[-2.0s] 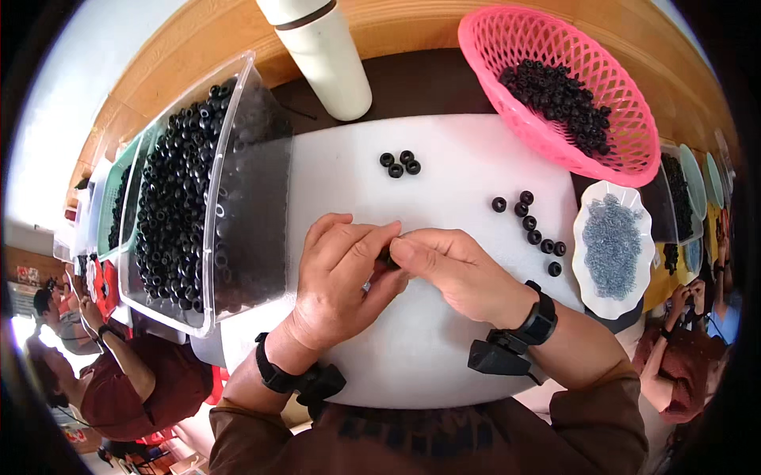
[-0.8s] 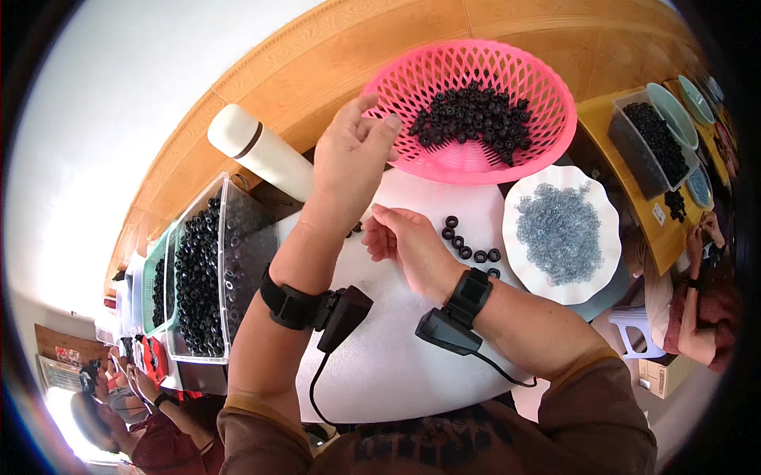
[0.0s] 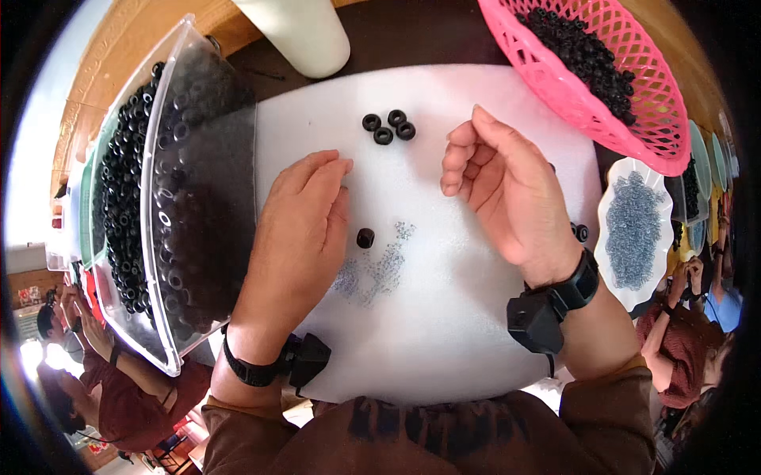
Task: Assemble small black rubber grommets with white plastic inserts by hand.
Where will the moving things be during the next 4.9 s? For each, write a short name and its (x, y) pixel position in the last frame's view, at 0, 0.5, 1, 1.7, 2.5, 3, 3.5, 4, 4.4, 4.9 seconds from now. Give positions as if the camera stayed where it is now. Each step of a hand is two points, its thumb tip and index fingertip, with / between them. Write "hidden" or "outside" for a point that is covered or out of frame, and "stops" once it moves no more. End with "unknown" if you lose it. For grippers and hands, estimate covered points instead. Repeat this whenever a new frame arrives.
round black grommet shell: (372, 122) (372, 122) (372, 122) (372, 122) (372, 122) (370, 130) (368, 137) (398, 214) (406, 217) (438, 172)
left hand: (340, 194)/(348, 166) (363, 231)/(368, 213) (390, 243)/(391, 225) (369, 214)/(373, 198) (338, 185)/(329, 138) (357, 144)/(377, 121) (362, 155)/(358, 134) (380, 236)/(382, 201) (384, 245)/(400, 186) (318, 225)/(329, 200)
right hand: (488, 115)/(460, 140) (491, 112)/(462, 143) (482, 118)/(453, 146) (486, 117)/(459, 140) (481, 113)/(443, 94) (474, 111)/(437, 101) (460, 132)/(433, 122) (431, 211)/(401, 194) (432, 218)/(406, 194) (462, 163)/(432, 175)

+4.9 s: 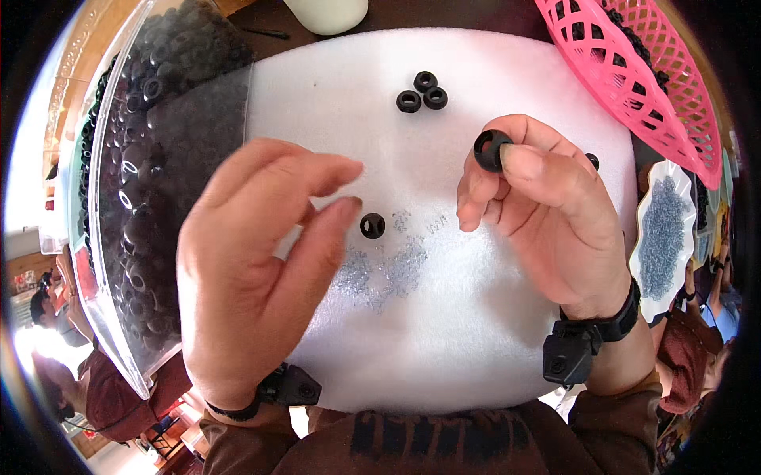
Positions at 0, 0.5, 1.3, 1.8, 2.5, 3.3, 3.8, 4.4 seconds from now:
round black grommet shell: (492, 150) (502, 142) (431, 174) (461, 201) (454, 231) (500, 189) (524, 165) (501, 163)
small metal spring: hidden hidden hidden hidden (429, 223) (489, 180) (522, 156) (499, 156)
left hand: (321, 211)/(338, 176) (378, 217)/(381, 189) (367, 212)/(367, 192) (381, 204)/(384, 176) (405, 246)/(408, 216) (465, 284)/(490, 204) (238, 318)/(159, 103) (369, 328)/(369, 317)
right hand: (528, 141)/(479, 153) (538, 127)/(497, 147) (448, 186)/(418, 190) (485, 205)/(450, 202) (475, 246)/(450, 215) (558, 226)/(500, 203) (554, 169)/(509, 157) (532, 154)/(491, 148)

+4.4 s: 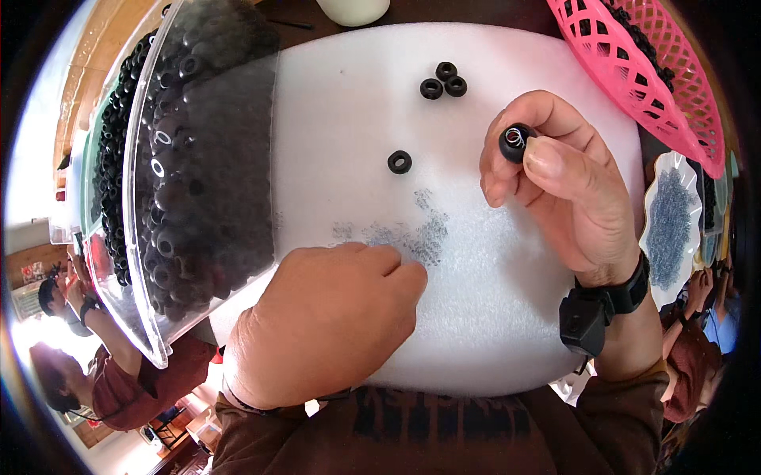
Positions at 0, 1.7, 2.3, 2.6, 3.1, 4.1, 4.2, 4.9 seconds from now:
round black grommet shell: (516, 142) (529, 149) (514, 140) (497, 153) (512, 235) (470, 213) (469, 218) (462, 223)
small metal spring: (514, 137) (528, 146) (525, 171) (522, 190) (515, 227) (464, 213) (461, 218) hidden
small black plug insert: hidden hidden hidden (123, 178) (437, 438) (438, 215) stops
left hand: (389, 306)/(390, 295) (150, 183)/(159, 165) (166, 189)/(172, 175) (118, 191)/(123, 182) (434, 464)/(401, 400) (429, 232)/(432, 191) (430, 231)/(433, 190) (427, 240)/(425, 192)
right hand: (543, 134)/(507, 131) (548, 141)/(522, 142) (532, 135)/(510, 131) (517, 150)/(494, 139) (546, 237)/(498, 205) (487, 220)/(469, 200) (484, 230)/(466, 202) (455, 258)/(460, 222)

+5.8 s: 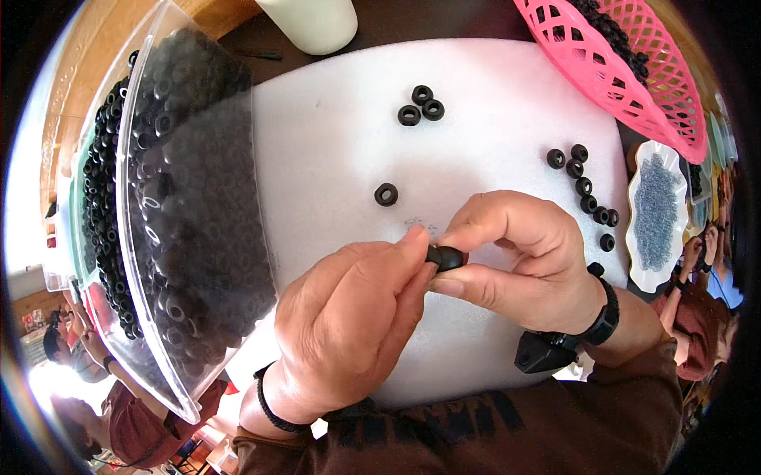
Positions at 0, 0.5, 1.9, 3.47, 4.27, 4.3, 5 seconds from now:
round black grommet shell: (448, 258) (457, 259) (448, 254) (451, 272) (453, 272) (452, 272) (443, 267)
small black plug insert: (433, 253) (438, 254) (433, 254) (443, 269) hidden hidden hidden
left hand: (418, 266)/(419, 236) (421, 264)/(428, 218) (420, 269)/(413, 227) (450, 265)/(415, 233) (437, 274)/(441, 237) (437, 274)/(441, 238) (420, 273)/(408, 257)
right hand: (444, 291)/(447, 258) (453, 292)/(454, 255) (458, 272)/(448, 252) (476, 255)/(471, 266) (487, 244)/(464, 248) (485, 244)/(461, 247) (462, 256)/(445, 268)

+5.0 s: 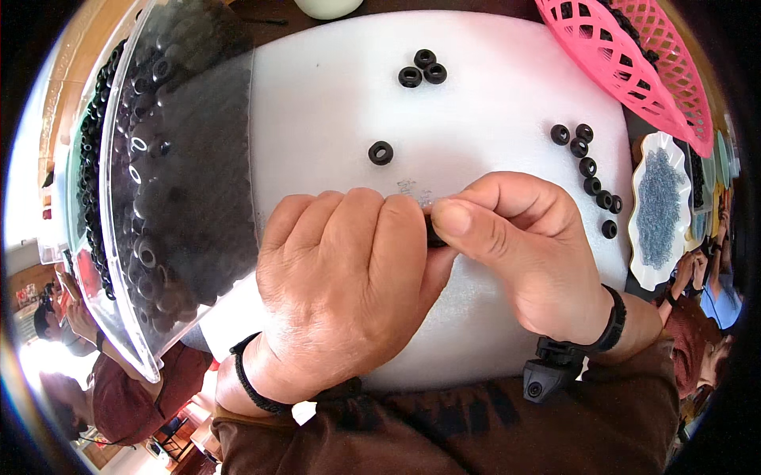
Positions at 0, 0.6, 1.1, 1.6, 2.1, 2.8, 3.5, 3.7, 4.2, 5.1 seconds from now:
round black grommet shell: (435, 230) (437, 229) (439, 228) (440, 238) (448, 248) (641, 136) hidden hidden hidden hidden
small black plug insert: hidden hidden (424, 218) (426, 232) (501, 187) (634, 100) hidden hidden hidden hidden
left hand: (409, 240)/(397, 217) (433, 227)/(405, 254) (431, 226)/(409, 219) (442, 245)/(413, 235) (432, 213)/(424, 255) (339, 216)/(365, 249) (318, 300)/(314, 304) (317, 322)/(310, 323) (257, 388)/(248, 388) (186, 409)/(159, 404)
right hand: (457, 215)/(437, 229) (473, 230)/(448, 242) (481, 196)/(448, 204) (476, 194)/(453, 213) (480, 194)/(445, 220) (686, 143)/(631, 112) unknown

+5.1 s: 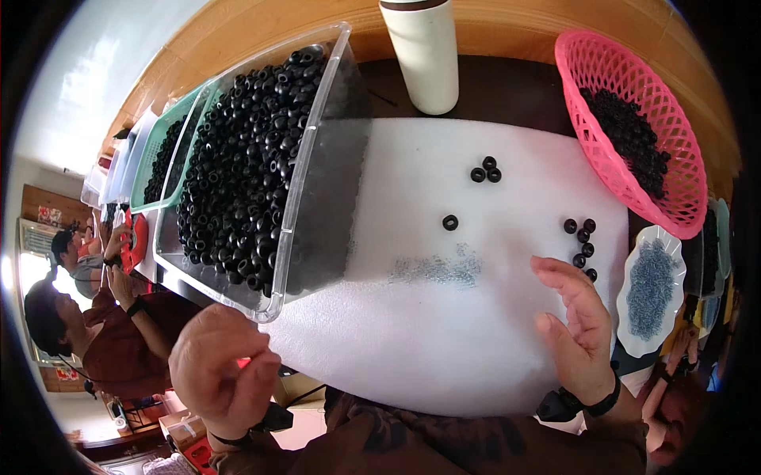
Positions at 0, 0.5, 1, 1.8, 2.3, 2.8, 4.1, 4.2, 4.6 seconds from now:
handful of black grommets: hidden hidden hidden hidden (272, 206) (275, 202) (262, 195) (262, 195) (245, 190)
left hand: (272, 351)/(255, 340) (231, 284)/(231, 218) (243, 210)/(248, 191) (270, 189)/(269, 185) (276, 227)/(293, 183) (267, 234)/(296, 185) (257, 217)/(287, 177) (254, 218)/(286, 178) (229, 199)/(277, 171)
right hand: (539, 322)/(544, 276) (490, 287)/(483, 259) (522, 238)/(518, 223) (518, 239)/(514, 223) (515, 239)/(509, 225) stops

